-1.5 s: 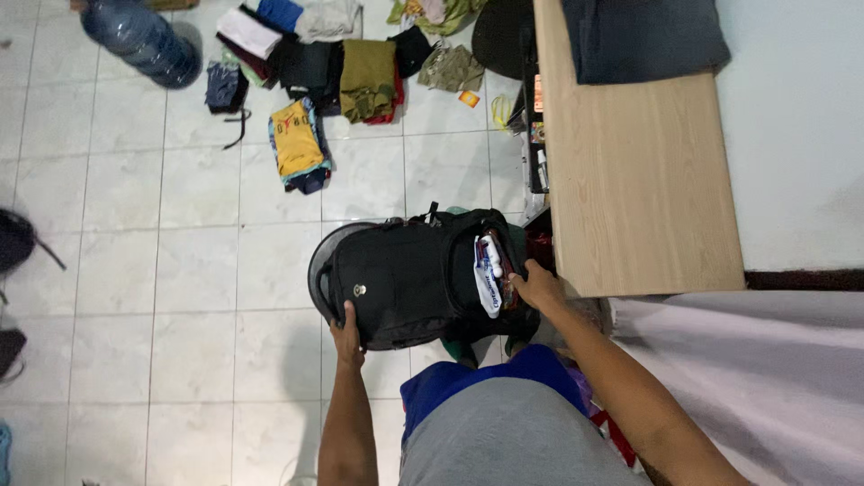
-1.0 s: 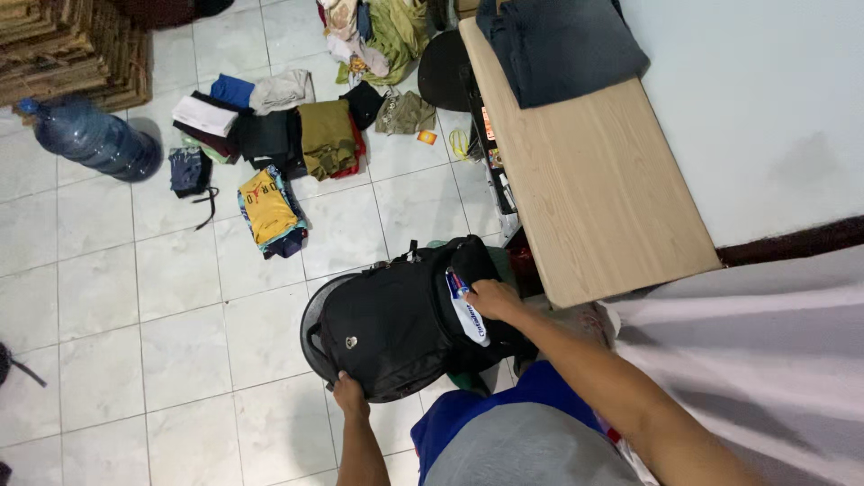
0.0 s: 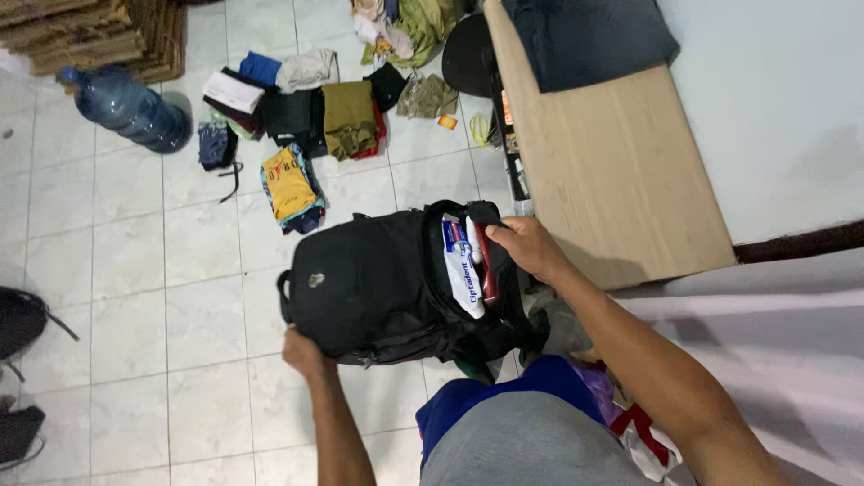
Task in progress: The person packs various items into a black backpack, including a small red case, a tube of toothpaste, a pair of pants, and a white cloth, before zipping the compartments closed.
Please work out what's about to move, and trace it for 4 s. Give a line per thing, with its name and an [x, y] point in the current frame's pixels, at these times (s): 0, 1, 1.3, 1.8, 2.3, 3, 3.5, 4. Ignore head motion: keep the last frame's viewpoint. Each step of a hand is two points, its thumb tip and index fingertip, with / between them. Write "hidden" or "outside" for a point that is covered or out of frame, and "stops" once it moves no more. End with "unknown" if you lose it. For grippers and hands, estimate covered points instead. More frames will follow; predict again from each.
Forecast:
black backpack: [402, 286] [657, 180] [660, 183] [655, 158] [646, 136] [616, 160] stops
white and blue toothpaste tube: [462, 267] [735, 229] [714, 173] [662, 169] stops
small white bottle: [474, 240] [782, 233] [750, 191] hidden hidden hidden hidden hidden
red and yellow case: [487, 270] [718, 267] hidden hidden hidden hidden hidden hidden
left hand: [291, 325]/[305, 318] [546, 47]/[538, 71] [588, 91]/[560, 73] [621, 161]/[624, 119] [502, 248]/[522, 212] [375, 210]/[396, 180] [331, 167]/[349, 159] [370, 141]/[397, 133]
right hand: [491, 230]/[494, 242] [844, 234]/[819, 247] [771, 206]/[760, 213] [641, 200]/[686, 155] [640, 177]/[687, 135] [454, 223]/[493, 212] [388, 250]/[408, 249] [390, 164]/[413, 161]

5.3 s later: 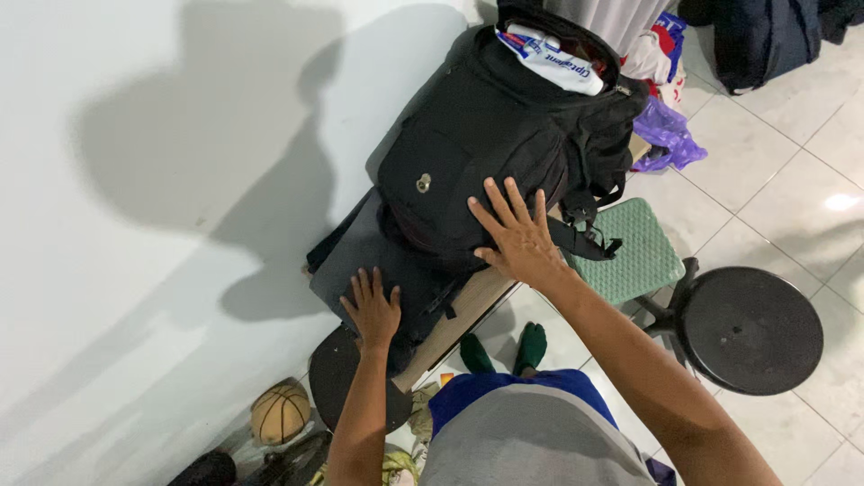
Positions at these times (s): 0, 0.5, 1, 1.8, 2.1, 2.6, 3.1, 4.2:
black backpack: [502, 142] [502, 142] [502, 142] [502, 142] [502, 142] [502, 142] [502, 142] [474, 130]
folded dark gray pants: [381, 277] [368, 272] [386, 261] [410, 245] [581, 239] [740, 229] [639, 200] [639, 200]
white and blue toothpaste tube: [551, 61] [551, 61] [551, 61] [551, 61] [551, 61] [551, 61] [551, 61] [507, 19]
left hand: [398, 283]/[375, 264] [352, 275]/[323, 293] [362, 265]/[355, 281] [333, 277]/[348, 265] [527, 226]/[529, 206] [692, 224]/[684, 205] [476, 245]/[481, 255] [395, 214]/[393, 227]
right hand: [475, 253]/[470, 202] [469, 244]/[455, 195] [466, 231]/[470, 176] [514, 272]/[503, 230] [737, 314]/[655, 257] outside [689, 265]/[700, 271] [535, 153]/[540, 132]

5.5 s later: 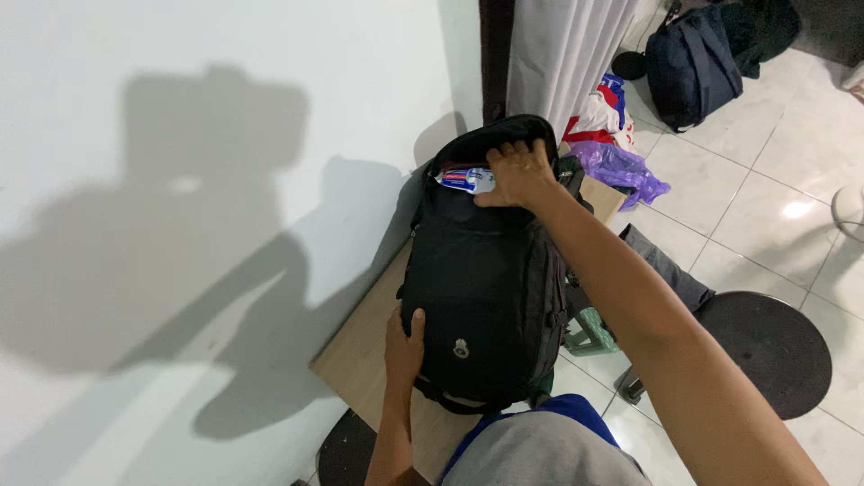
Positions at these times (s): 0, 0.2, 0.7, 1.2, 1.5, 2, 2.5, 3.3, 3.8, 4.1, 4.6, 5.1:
black backpack: [482, 270] [484, 268] [480, 277] [483, 273] [488, 267] [499, 260] [495, 262] [504, 271] [460, 338] [461, 355] stops
white and blue toothpaste tube: [467, 180] [468, 164] [465, 170] [479, 199] [483, 218] [477, 209] [473, 206] [579, 275] [544, 369] [618, 316] [539, 230] [573, 228]
small white bottle: [457, 172] [454, 178] [454, 178] hidden hidden hidden hidden [487, 218] [432, 297] [426, 320] [445, 352] [518, 329]
red and yellow case: hidden hidden hidden [457, 190] [457, 190] [457, 190] [457, 190] [494, 197] [445, 278] [439, 302] stops
left hand: [421, 309]/[399, 303] [418, 309]/[398, 303] [420, 302]/[398, 293] [483, 227]/[437, 195] [485, 233]/[429, 203] [469, 217]/[421, 188] [469, 217]/[417, 187] [434, 266]/[426, 269] [369, 322]/[370, 334] [395, 342]/[368, 318] [473, 353]/[426, 309] [544, 358]/[515, 294]
right hand: [479, 206]/[495, 154] [480, 192]/[484, 149] [490, 187]/[489, 160] [503, 202]/[492, 184] [507, 221]/[488, 192] [488, 206]/[470, 177] [489, 209]/[470, 172] [568, 272]/[564, 265] [526, 360]/[520, 358] [603, 319]/[599, 320] [542, 250]/[531, 221] [581, 282]/[574, 271]

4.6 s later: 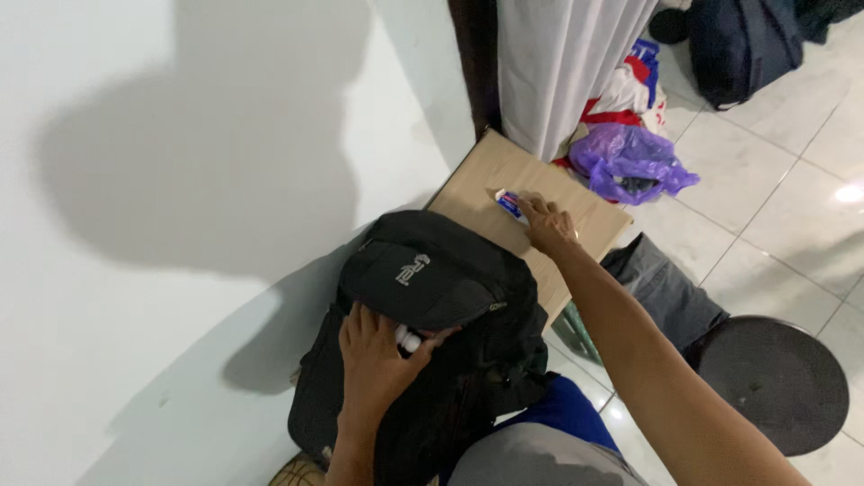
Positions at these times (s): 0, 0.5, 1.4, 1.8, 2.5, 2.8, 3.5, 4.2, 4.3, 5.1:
black backpack: [425, 344] [425, 344] [425, 344] [425, 344] [425, 344] [425, 344] [425, 344] [425, 344] [425, 344] [441, 356]
white and blue toothpaste tube: [524, 212] [557, 233] stops
small white bottle: [406, 339] [473, 326] [579, 267] [553, 249] [593, 279] stops
red and yellow case: [404, 287] [404, 287] [431, 278] [425, 298] [457, 347] [528, 391] [620, 189] [540, 190] stops
left hand: [435, 342]/[389, 294] [501, 354]/[473, 286] [451, 321]/[443, 292] [437, 315]/[435, 287] [487, 337]/[511, 324] [567, 400]/[601, 387] [533, 302]/[538, 261] [525, 313]/[532, 280] [521, 312]/[528, 285] [454, 282]/[465, 261]
right hand: [532, 232]/[521, 201] [555, 272]/[551, 260] [586, 264]/[592, 244] [552, 247]/[555, 232] [553, 348]/[562, 302] [586, 394]/[606, 348] [655, 185]/[680, 178] [557, 311]/[578, 289] [526, 339]/[549, 310] [475, 381]/[489, 350]

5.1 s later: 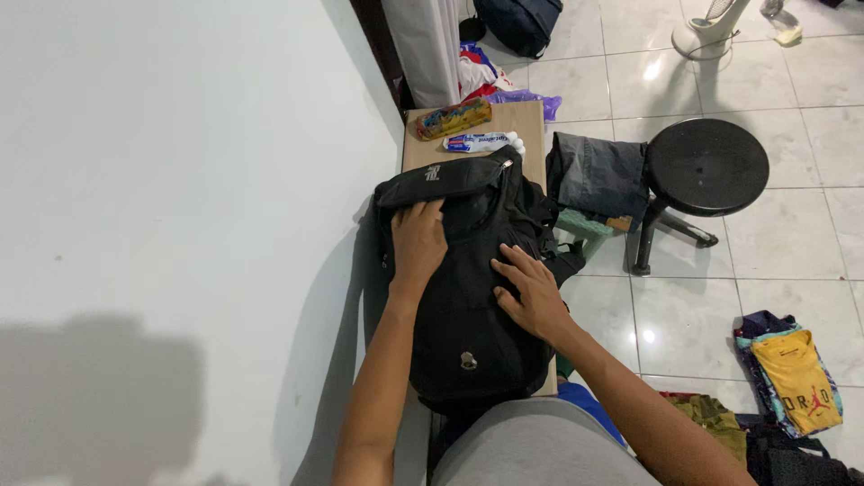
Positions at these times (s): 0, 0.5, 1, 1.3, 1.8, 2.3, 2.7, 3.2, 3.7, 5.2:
black backpack: [462, 277] [484, 257] [492, 241] [487, 236] [494, 213] [481, 196] [483, 202] [480, 198] [474, 202] [487, 216]
left hand: [442, 217]/[442, 200] [492, 230]/[488, 203] [486, 233]/[480, 207] [482, 226]/[479, 201] [475, 220]/[472, 205] [418, 286]/[409, 272] [414, 277]/[412, 268] [410, 216]/[410, 207] [403, 259]/[407, 257] [392, 271]/[389, 266]
right hand: [498, 292]/[495, 263] [513, 237]/[519, 209] [530, 200]/[528, 185] [530, 228]/[526, 208] [544, 256]/[538, 247] [548, 241]/[548, 229] [551, 233]/[550, 216] [526, 273]/[545, 230] [521, 270]/[545, 226] [489, 314]/[497, 259]

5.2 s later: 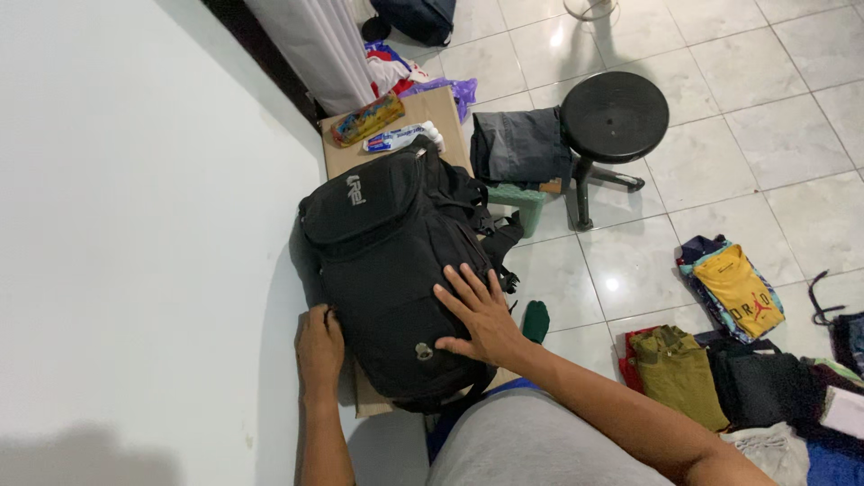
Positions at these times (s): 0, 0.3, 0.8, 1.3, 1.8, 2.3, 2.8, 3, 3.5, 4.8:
black backpack: [398, 270] [414, 265] [424, 246] [417, 257] [399, 265] [385, 277] [389, 290] [404, 285] [407, 301] [400, 279]
black garment with red print: hidden hidden hidden hidden hidden hidden [382, 353] [382, 353] [385, 354] [376, 302]
left hand: [330, 314]/[328, 308] [344, 324]/[340, 321] [416, 401]/[410, 399] [503, 337]/[494, 351] [466, 362]/[457, 370] [446, 362]/[442, 345] [357, 280]/[348, 279] [326, 205]/[319, 205] [351, 196]/[343, 191] [386, 278]/[341, 244]
right hand: [435, 348]/[435, 289] [436, 314]/[437, 266] [440, 293]/[441, 252] [500, 295]/[488, 278] [469, 363]/[468, 353] [483, 331]/[477, 327] [440, 218]/[439, 212] [446, 206]/[446, 196] [415, 362]/[391, 304] [431, 270]/[423, 226]

